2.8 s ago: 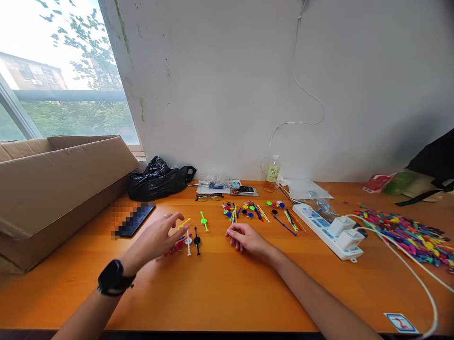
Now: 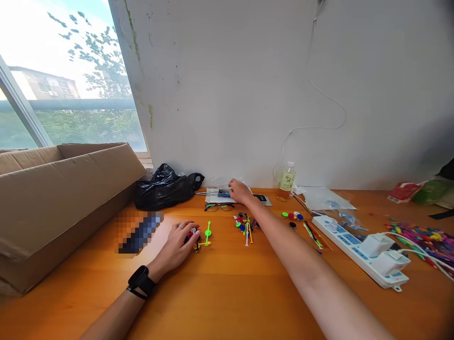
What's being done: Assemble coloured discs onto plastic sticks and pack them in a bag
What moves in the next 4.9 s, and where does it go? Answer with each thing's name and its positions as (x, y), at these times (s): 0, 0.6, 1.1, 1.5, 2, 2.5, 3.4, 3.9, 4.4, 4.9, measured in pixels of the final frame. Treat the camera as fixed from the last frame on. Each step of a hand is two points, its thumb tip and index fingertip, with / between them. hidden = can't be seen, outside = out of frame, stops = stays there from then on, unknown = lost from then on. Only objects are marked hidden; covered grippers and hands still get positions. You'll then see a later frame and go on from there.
clear plastic bag: (223, 185) (235, 194) (236, 244) (232, 245) (229, 250) (235, 237) (230, 249) (230, 255) (245, 302) (241, 324)
left hand: (198, 232)/(201, 230) (201, 225)/(198, 207) (232, 241)/(216, 240) (223, 233)/(213, 237) (219, 227)/(210, 236) (226, 233)/(222, 237) (227, 234)/(223, 246) (216, 232)/(214, 240) outside/(246, 294) outside/(238, 294)
right hand: (232, 190)/(229, 188) (245, 190)/(247, 192) (253, 232)/(256, 228) (243, 246)/(247, 229) (244, 240)/(246, 241) (247, 238)/(249, 235) (247, 260)/(230, 230) (252, 244)/(247, 237) outside/(220, 304) outside/(246, 319)

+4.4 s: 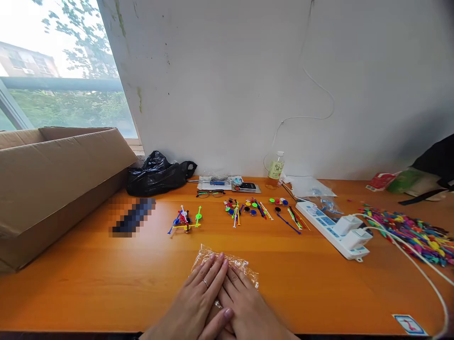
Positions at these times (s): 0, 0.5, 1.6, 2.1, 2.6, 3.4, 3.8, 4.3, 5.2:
clear plastic bag: (227, 269) (222, 285) (213, 271) (211, 265) (211, 270) (246, 262) (252, 264) (248, 272) (209, 291)
left hand: (223, 308)/(229, 264) (215, 303)/(223, 266) (225, 285)/(233, 282) (214, 281)/(223, 289) (211, 286)/(221, 292) (242, 303)/(241, 292) (240, 293)/(241, 284) (233, 285)/(233, 292) (201, 338)/(208, 240)
right hand: (217, 323)/(207, 275) (244, 311)/(228, 285) (242, 283)/(238, 288) (231, 296)/(236, 288) (242, 297)/(239, 288) (257, 297)/(245, 291) (256, 295)/(246, 285) (255, 288)/(245, 281) (238, 318)/(236, 303)

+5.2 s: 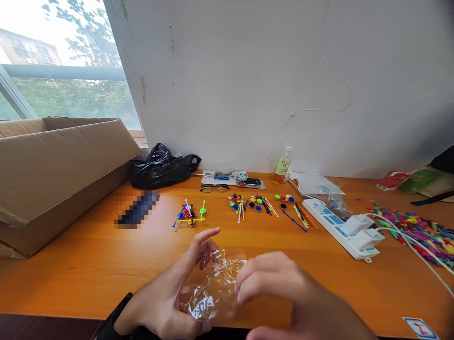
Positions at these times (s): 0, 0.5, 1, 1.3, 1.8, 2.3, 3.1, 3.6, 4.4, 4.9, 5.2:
clear plastic bag: (215, 286) (210, 278) (206, 288) (192, 302) (208, 273) (207, 272) (210, 277) (208, 278) (224, 252) (227, 254) (229, 248)
green stick with disc: (203, 211) (216, 213) (225, 215) (244, 222) (250, 221) (243, 231) (225, 244) (222, 248) (223, 236) (227, 236) (227, 247)
left hand: (206, 331)/(214, 234) (214, 321)/(219, 251) (219, 302)/(225, 272) (224, 276)/(217, 275) (240, 246)/(227, 249) (227, 219)/(219, 238) (229, 218)/(223, 241) (230, 216)/(224, 240) (235, 261)/(233, 215) (227, 258)/(234, 210) (228, 261)/(232, 215)
right hand: (247, 318)/(244, 301) (199, 209)/(198, 211) (218, 204)/(216, 206) (238, 213)/(234, 205) (243, 209)/(244, 216) (238, 234)/(236, 232) (225, 243)/(225, 242) (222, 238)/(227, 234) (230, 227)/(235, 227) (227, 228)/(231, 227) (241, 207)/(240, 209)

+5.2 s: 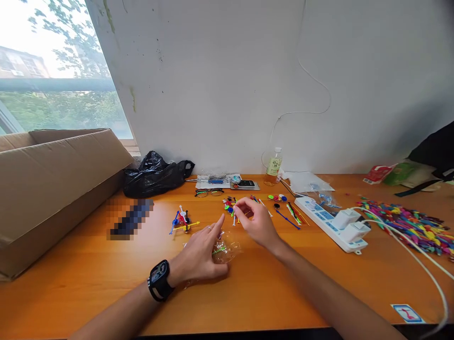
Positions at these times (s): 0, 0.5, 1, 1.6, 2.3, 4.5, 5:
clear plastic bag: (224, 251) (218, 257) (218, 257) (220, 249) (220, 249) hidden (216, 244)
red stick with disc: (181, 219) (179, 215) (177, 211) (204, 204) (221, 233) hidden hidden
blue stick with disc: (175, 223) (175, 223) (175, 223) (175, 223) (175, 223) (189, 195) (227, 230)
left hand: (224, 264)/(227, 219) (229, 266)/(237, 244) (233, 267)/(236, 241) (228, 262)/(228, 228) (226, 255)/(225, 222) unknown
right hand: (234, 210)/(234, 212) (179, 226)/(183, 223) (180, 214)/(181, 212) (212, 202)/(217, 209) (228, 231)/(232, 235) (194, 198)/(194, 201) (233, 227)/(236, 232)

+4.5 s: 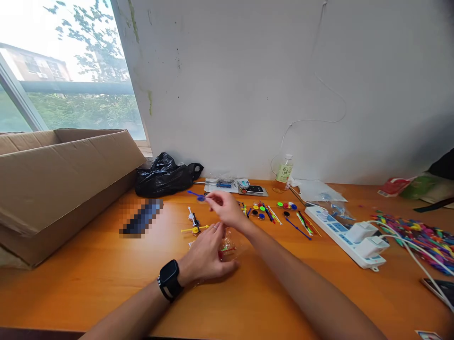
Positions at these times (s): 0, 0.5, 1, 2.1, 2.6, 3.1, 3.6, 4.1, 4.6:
clear plastic bag: hidden (226, 249) (226, 250) (229, 254) (228, 255) (228, 255) (228, 259) (228, 260) (229, 254)
blue stick with disc: (201, 198) (238, 236) (227, 245) hidden hidden hidden hidden hidden hidden
white stick with disc: (192, 216) (192, 216) (192, 216) (192, 216) (192, 216) (192, 216) (184, 224) (185, 224) (190, 216)
black stick with disc: (196, 224) (196, 224) (196, 224) (196, 224) (197, 220) (190, 219) (184, 217) (184, 217) (189, 210)
right hand: (206, 201)/(205, 205) (243, 234)/(246, 239) (235, 239)/(234, 242) (209, 225)/(211, 226) (201, 226)/(203, 222) unknown

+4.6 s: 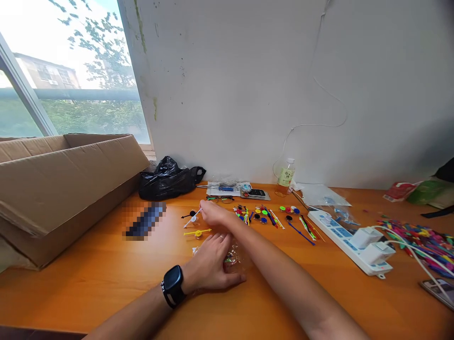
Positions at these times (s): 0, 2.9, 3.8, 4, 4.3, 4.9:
clear plastic bag: (231, 258) (219, 258) (219, 258) (218, 260) (216, 265) (218, 274)
green stick with disc: hidden (206, 267) (206, 267) (207, 272) (209, 280) (208, 280)
blue stick with disc: hidden (216, 255) (216, 255) (215, 259) (214, 267) hidden
yellow stick with disc: (198, 233) (205, 224) (204, 217) (204, 210) (201, 206) (240, 257)
white stick with disc: (193, 219) (201, 214) (199, 233) (201, 233) (195, 231) (186, 226)
black stick with disc: (192, 213) (224, 250) (224, 250) (225, 252) (225, 256) (227, 252)
left hand: (244, 276)/(244, 243) (204, 226)/(204, 231) (208, 216)/(200, 230) (209, 210)/(205, 226) (206, 206)/(202, 222) (239, 260)/(234, 259)

